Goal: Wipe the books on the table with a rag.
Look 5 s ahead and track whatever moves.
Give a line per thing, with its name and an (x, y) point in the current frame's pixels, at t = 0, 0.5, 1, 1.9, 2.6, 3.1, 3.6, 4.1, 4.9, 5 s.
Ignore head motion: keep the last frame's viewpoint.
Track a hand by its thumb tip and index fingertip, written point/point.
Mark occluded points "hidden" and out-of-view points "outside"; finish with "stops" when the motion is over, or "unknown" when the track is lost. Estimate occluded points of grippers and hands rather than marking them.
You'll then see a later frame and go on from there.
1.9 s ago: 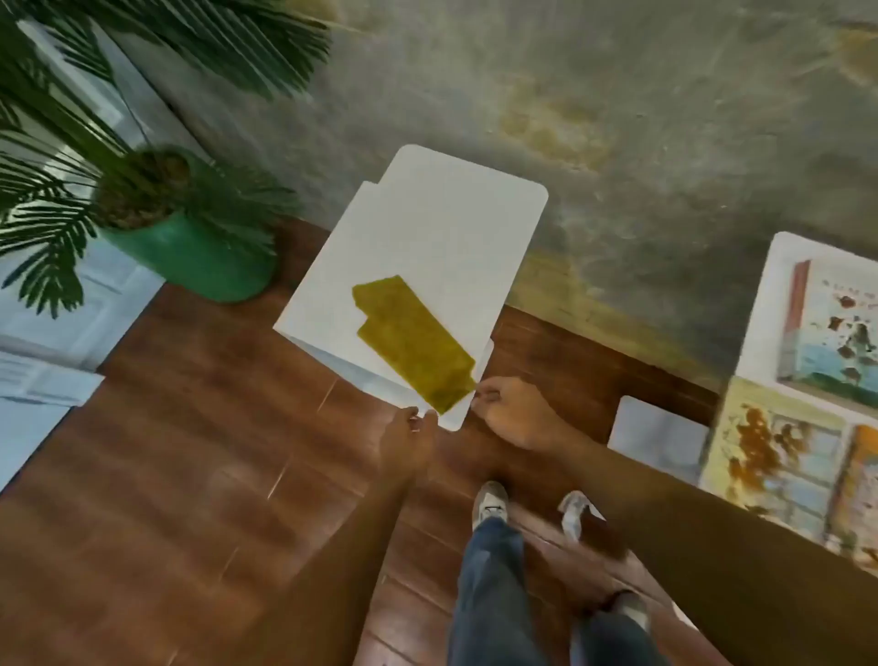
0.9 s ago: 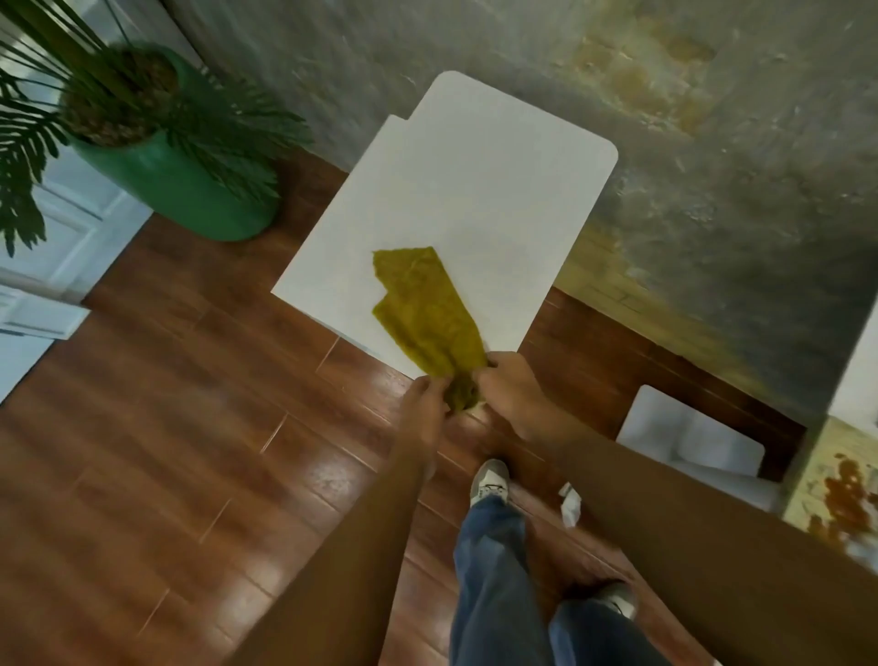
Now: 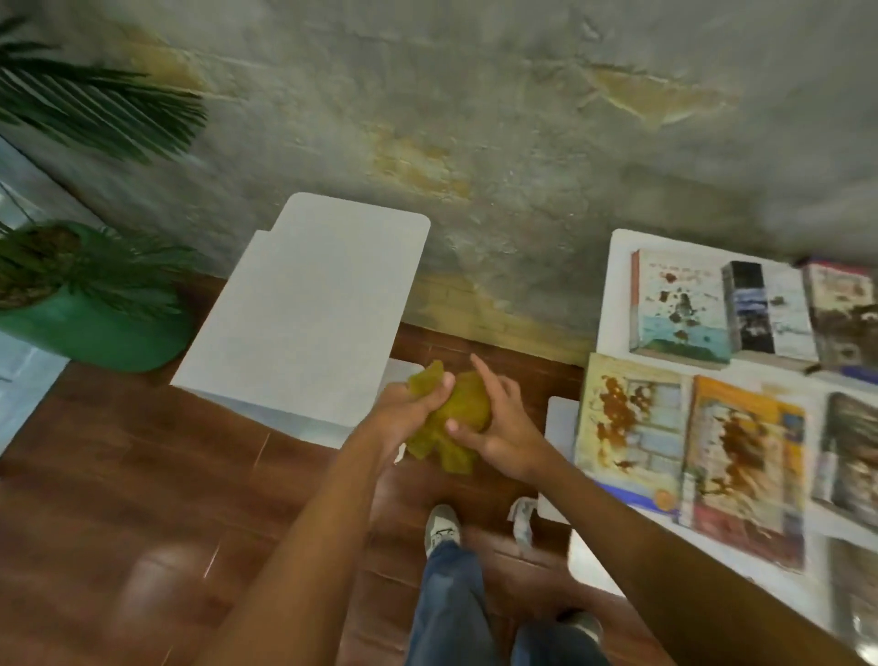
olive-yellow rag: (453, 415) (704, 546) outside outside (718, 530) (693, 522) (686, 515) (706, 495) (656, 484) (657, 495)
left hand: (458, 373)/(454, 396) (693, 443)/(651, 440) outside (635, 483)/(610, 450) (636, 492)/(614, 417) (627, 497)/(606, 421) (621, 497)/(596, 421) (627, 498)/(601, 423) (591, 468)/(589, 436) (597, 465)/(587, 444)
right hand: (440, 423)/(467, 365) (690, 491)/(676, 479) outside outside/(867, 499) (694, 491)/(706, 487) (678, 490)/(696, 488) (667, 488)/(685, 495) (686, 472)/(704, 479) (633, 458)/(654, 460) (640, 469)/(661, 473)

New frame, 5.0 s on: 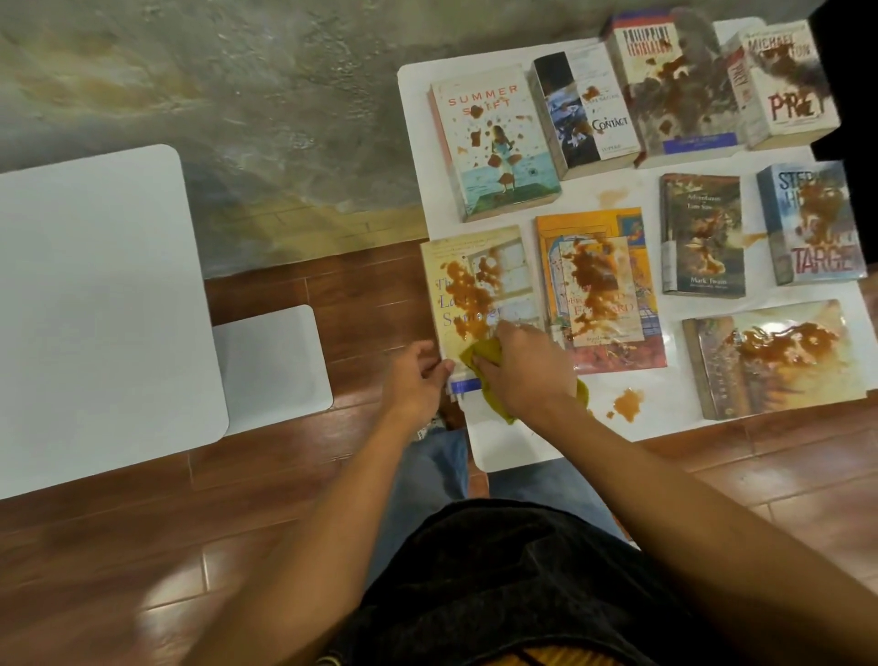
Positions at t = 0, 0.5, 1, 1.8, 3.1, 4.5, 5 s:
olive-yellow rag: (494, 373) (515, 362) (515, 369) (535, 348) (529, 361) (486, 404) (524, 388)
left hand: (447, 361)/(435, 342) (450, 358)/(445, 355) (448, 359)/(443, 356) (448, 361)/(445, 359) (450, 360)/(442, 350) (425, 355)/(449, 367) (451, 360)/(454, 360)
right hand: (479, 350)/(501, 342) (497, 340)/(523, 337) (491, 364)/(520, 343) (507, 327)/(538, 326) (506, 330)/(508, 319) (460, 373)/(454, 366) (502, 353)/(506, 343)

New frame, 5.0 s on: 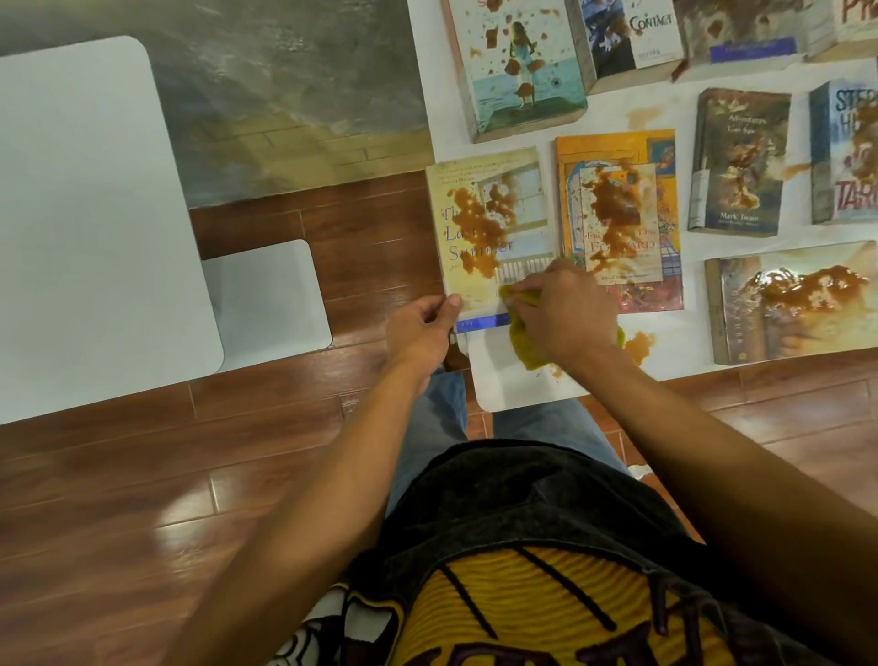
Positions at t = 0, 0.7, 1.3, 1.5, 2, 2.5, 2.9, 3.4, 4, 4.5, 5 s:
olive-yellow rag: (531, 330) (522, 336) (533, 313) (545, 286) (538, 301) (538, 287) (541, 282) (549, 258) (545, 248) (543, 211) (548, 215)
left hand: (455, 298)/(459, 298) (455, 300)/(454, 302) (454, 299)/(453, 302) (456, 299)/(453, 303) (456, 298)/(454, 304) (511, 306)/(425, 261) (520, 311)/(437, 268) (518, 309)/(443, 274) stops
right hand: (511, 291)/(515, 281) (503, 301)/(509, 291) (515, 281)/(519, 275) (526, 251)/(532, 246) (515, 263)/(517, 257) (527, 248)/(529, 244) (525, 246)/(529, 242) (523, 219)/(526, 214) (524, 205)/(528, 199) (518, 173)/(521, 169) (514, 184)/(519, 179)

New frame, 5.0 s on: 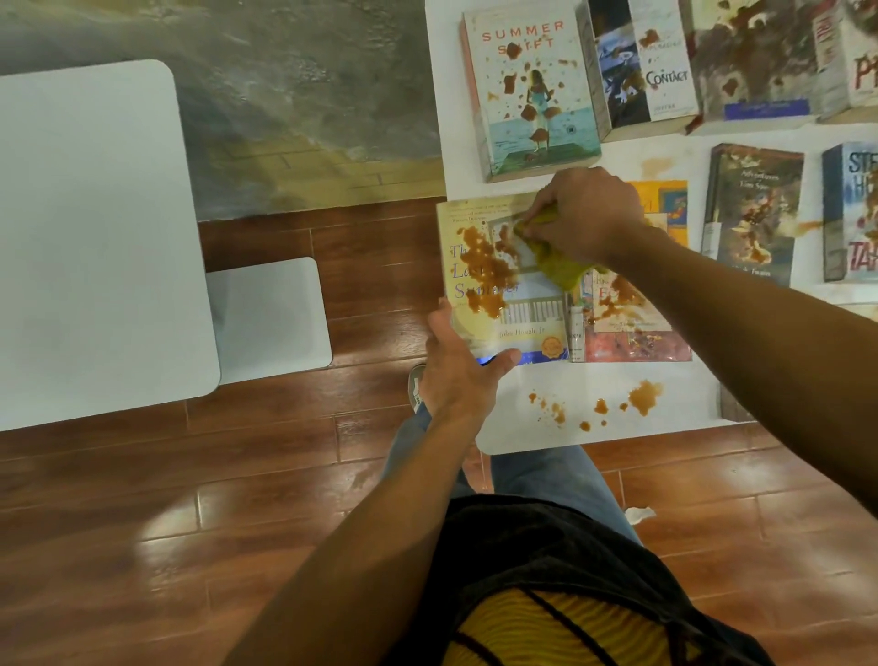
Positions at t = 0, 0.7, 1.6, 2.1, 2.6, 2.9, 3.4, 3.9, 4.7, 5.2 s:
olive-yellow rag: (556, 253) (543, 234) (547, 270) (547, 291) (551, 267) (544, 263) (531, 252) (544, 259) (540, 357) (534, 350)
left hand: (514, 346)/(449, 312) (512, 345)/(448, 313) (515, 347)/(443, 308) (518, 348)/(446, 308) (519, 349)/(445, 310) (520, 348)/(446, 309) (517, 350)/(448, 311) (516, 350)/(447, 312) (465, 337)/(447, 324) (447, 332)/(460, 341)
right hand: (523, 220)/(528, 215) (507, 209)/(509, 205) (512, 248)/(510, 239) (517, 259)/(518, 252) (506, 239)/(501, 234) (507, 218)/(503, 212) (495, 211)/(491, 207) (505, 228)/(503, 223) (506, 325)/(512, 318) (511, 316)/(527, 308)

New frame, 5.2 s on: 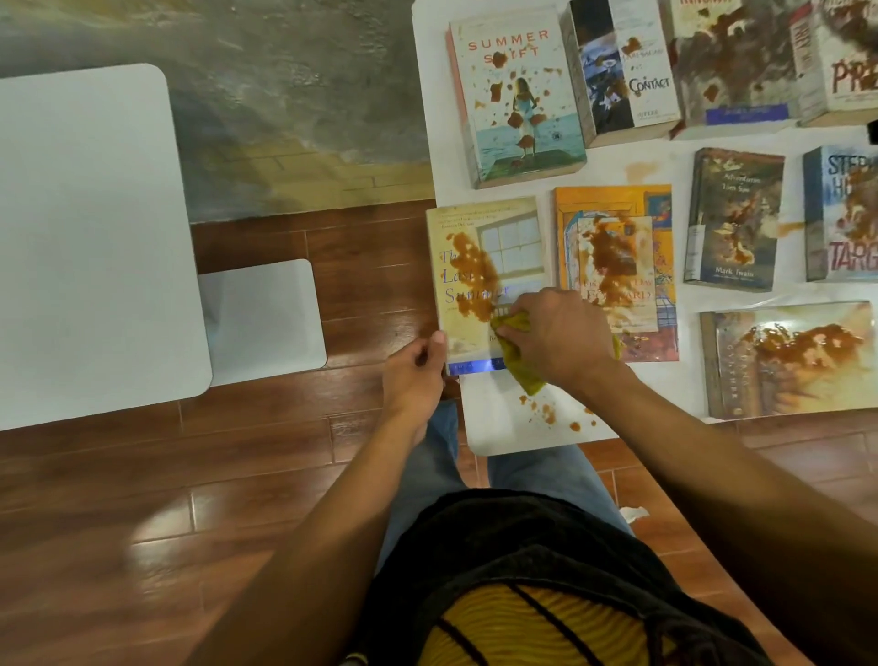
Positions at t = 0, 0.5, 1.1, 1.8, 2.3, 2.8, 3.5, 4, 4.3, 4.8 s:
olive-yellow rag: (523, 353) (506, 345) (544, 328) (509, 358) (495, 367) (523, 359) (535, 319) (525, 310) (527, 300) (524, 287)
left hand: (438, 335)/(451, 344) (443, 336)/(455, 350) (442, 334)/(448, 348) (443, 333)/(447, 348) (444, 337)/(452, 350) (449, 336)/(452, 347) (464, 339)/(455, 349) stops
right hand: (500, 319)/(516, 312) (482, 313)/(500, 307) (514, 294)/(534, 289) (481, 342)/(493, 325) (467, 344)/(481, 330) (497, 332)/(516, 326) (500, 280)/(524, 275) (497, 280)/(508, 271) (492, 274)/(507, 266) (493, 261)/(508, 252)

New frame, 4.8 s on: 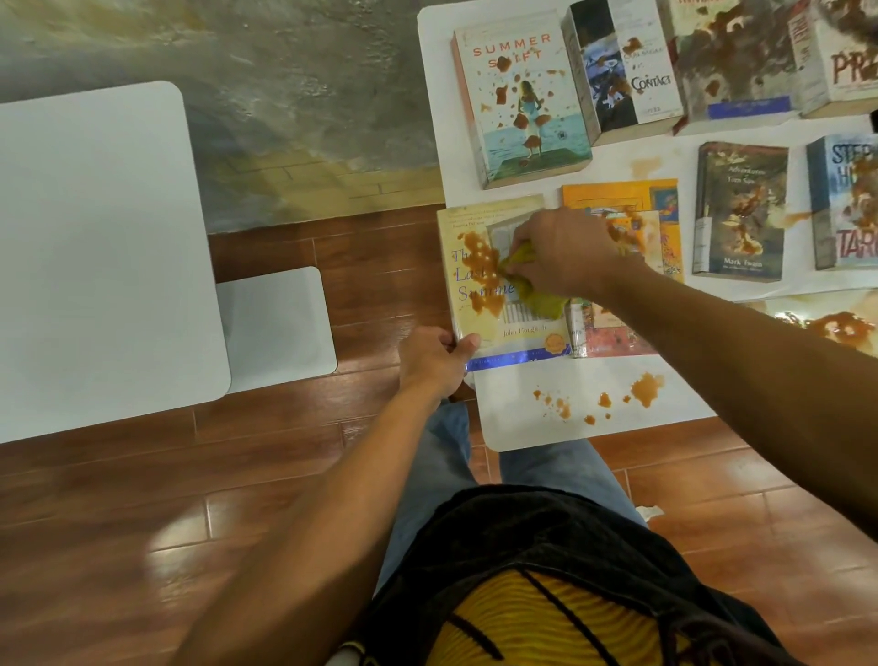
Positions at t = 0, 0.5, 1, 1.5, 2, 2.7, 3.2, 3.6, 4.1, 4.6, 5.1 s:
olive-yellow rag: (535, 283) (536, 260) (535, 254) (541, 247) (545, 252) (522, 246) (513, 228) (504, 231) (487, 228) (490, 227) (496, 225)
right hand: (504, 259)/(518, 250) (504, 235)/(520, 221) (501, 231)/(517, 217) (504, 221)/(523, 203) (506, 226)/(516, 215) (479, 228)/(479, 218) (468, 219)/(469, 212) (457, 227)/(456, 216) (452, 223)/(455, 213) (441, 220)/(448, 210) (460, 222)/(462, 212)

